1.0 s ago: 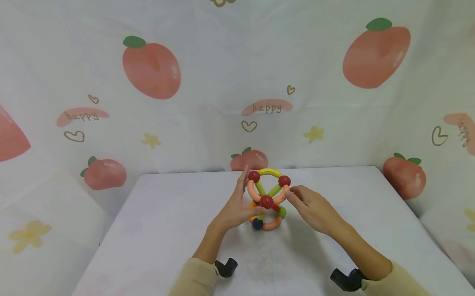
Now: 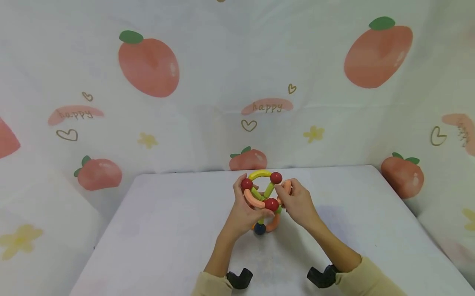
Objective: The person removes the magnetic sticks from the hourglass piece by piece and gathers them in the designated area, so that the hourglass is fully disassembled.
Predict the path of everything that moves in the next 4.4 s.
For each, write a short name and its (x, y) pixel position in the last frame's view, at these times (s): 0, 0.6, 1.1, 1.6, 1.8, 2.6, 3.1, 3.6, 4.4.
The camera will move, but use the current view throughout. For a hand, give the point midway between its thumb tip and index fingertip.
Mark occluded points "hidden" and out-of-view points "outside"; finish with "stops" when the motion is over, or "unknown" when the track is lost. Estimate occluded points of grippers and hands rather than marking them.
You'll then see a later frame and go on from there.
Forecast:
pink curved magnetic stick: (286, 188) (284, 190) (349, 202) (360, 213) (366, 218) stops
red magnetic ball: (276, 178) (275, 178) (275, 178) (277, 180) (277, 180) (279, 182) (283, 183) (285, 182) (292, 175)
right hand: (277, 191) (278, 194) (344, 204) unknown

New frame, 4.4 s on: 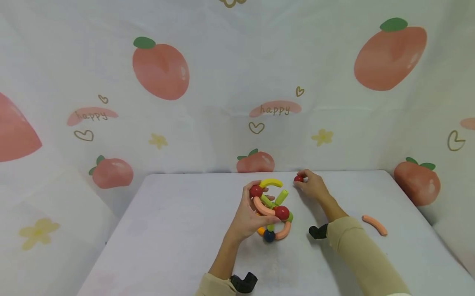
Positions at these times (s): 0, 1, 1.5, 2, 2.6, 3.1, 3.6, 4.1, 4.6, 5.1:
yellow curved magnetic stick: (271, 182) (281, 168) (353, 193) (368, 210) (376, 213) stops
red magnetic ball: (282, 213) (281, 214) (281, 213) (281, 214) (280, 217) (290, 200) (311, 178) stops
left hand: (268, 199) (268, 200) (268, 200) (266, 199) (263, 196) (262, 195) (263, 195) (262, 195) (259, 190) (256, 189)
right hand: (295, 179) (281, 172) (356, 196) (371, 207) (276, 219) (284, 198) (312, 177) (308, 177) (272, 213) (272, 212)

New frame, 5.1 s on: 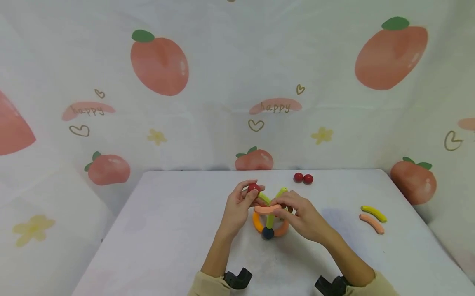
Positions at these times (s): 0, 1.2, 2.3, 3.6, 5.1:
pink curved magnetic stick: (267, 209) (351, 217) (358, 224) stops
red magnetic ball: (254, 189) (258, 188) (267, 189) (319, 177) (321, 179)
short lime green magnetic stick: (264, 198) (268, 198) (274, 200) (272, 199) (227, 193)
left hand: (256, 187) (258, 187) (265, 192) (275, 202) (224, 194)
right hand: (271, 210) (347, 225) (270, 209) (319, 177) (274, 212)

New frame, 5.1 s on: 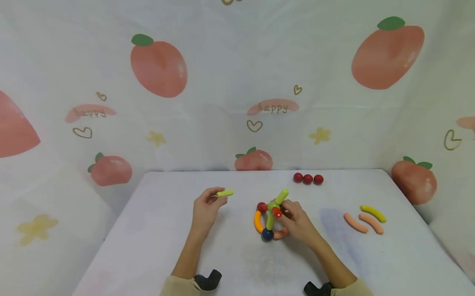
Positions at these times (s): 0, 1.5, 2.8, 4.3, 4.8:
short lime green magnetic stick: (224, 193) (186, 213) stops
short red magnetic stick: (277, 212) (277, 213) (188, 203) stops
short lime green magnetic stick: (282, 197) (282, 197) (282, 197) (253, 187) (177, 203)
left hand: (222, 194) (281, 213) (183, 200) (251, 182) (170, 202)

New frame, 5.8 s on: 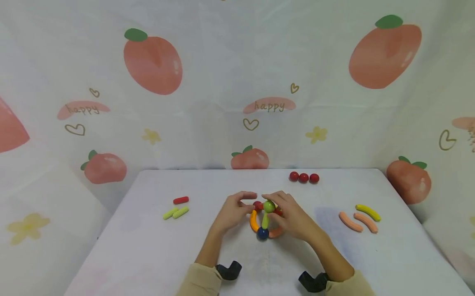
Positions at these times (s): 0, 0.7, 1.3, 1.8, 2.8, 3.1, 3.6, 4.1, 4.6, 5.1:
green magnetic ball: (269, 206) (270, 207) (324, 173) (324, 176) (324, 181) stops
short red magnetic stick: hidden (260, 207) (259, 207) (258, 206) (237, 195) (202, 197) stops
short lime green magnetic stick: (265, 221) (265, 221) (265, 221) (265, 221) (265, 221) (265, 221) (265, 221) (265, 217) (258, 212) (207, 207)
left hand: (252, 202) (261, 209) (261, 210) (261, 210) (236, 199) (199, 200) (221, 200) (267, 222) (257, 216) (203, 209)
right hand: (262, 209) (264, 209) (321, 175) unknown

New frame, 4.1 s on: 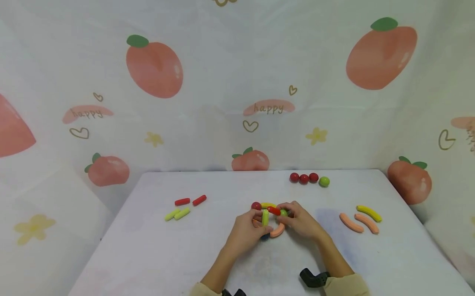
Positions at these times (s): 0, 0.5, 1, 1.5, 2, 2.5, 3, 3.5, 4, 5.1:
short lime green magnetic stick: (265, 218) (258, 212) (208, 208) stops
short red magnetic stick: (274, 210) (274, 210) (274, 210) (274, 210) (274, 210) (226, 188) (202, 188) stops
pink curved magnetic stick: (278, 231) (278, 231) (278, 231) (278, 231) (278, 231) (278, 231) (278, 231) (281, 229) (284, 228) (335, 226)
dark blue magnetic ball: (265, 236) (265, 236) (265, 236) (265, 236) (265, 236) (265, 236) (265, 236) (268, 235) (276, 236) (276, 237)
orange curved magnetic stick: (253, 224) (253, 224) (253, 224) (253, 224) (253, 224) (253, 224) (253, 224) (255, 224) (260, 230) (261, 231)
left hand: (267, 223) (257, 217) (203, 210) (241, 207) (272, 212) (225, 189) (196, 189) (240, 200) (259, 216) (259, 216)
right hand: (275, 216) (275, 216) (275, 216) (276, 215) (275, 216) (276, 217) (275, 217) (281, 214) (284, 222) (332, 231)

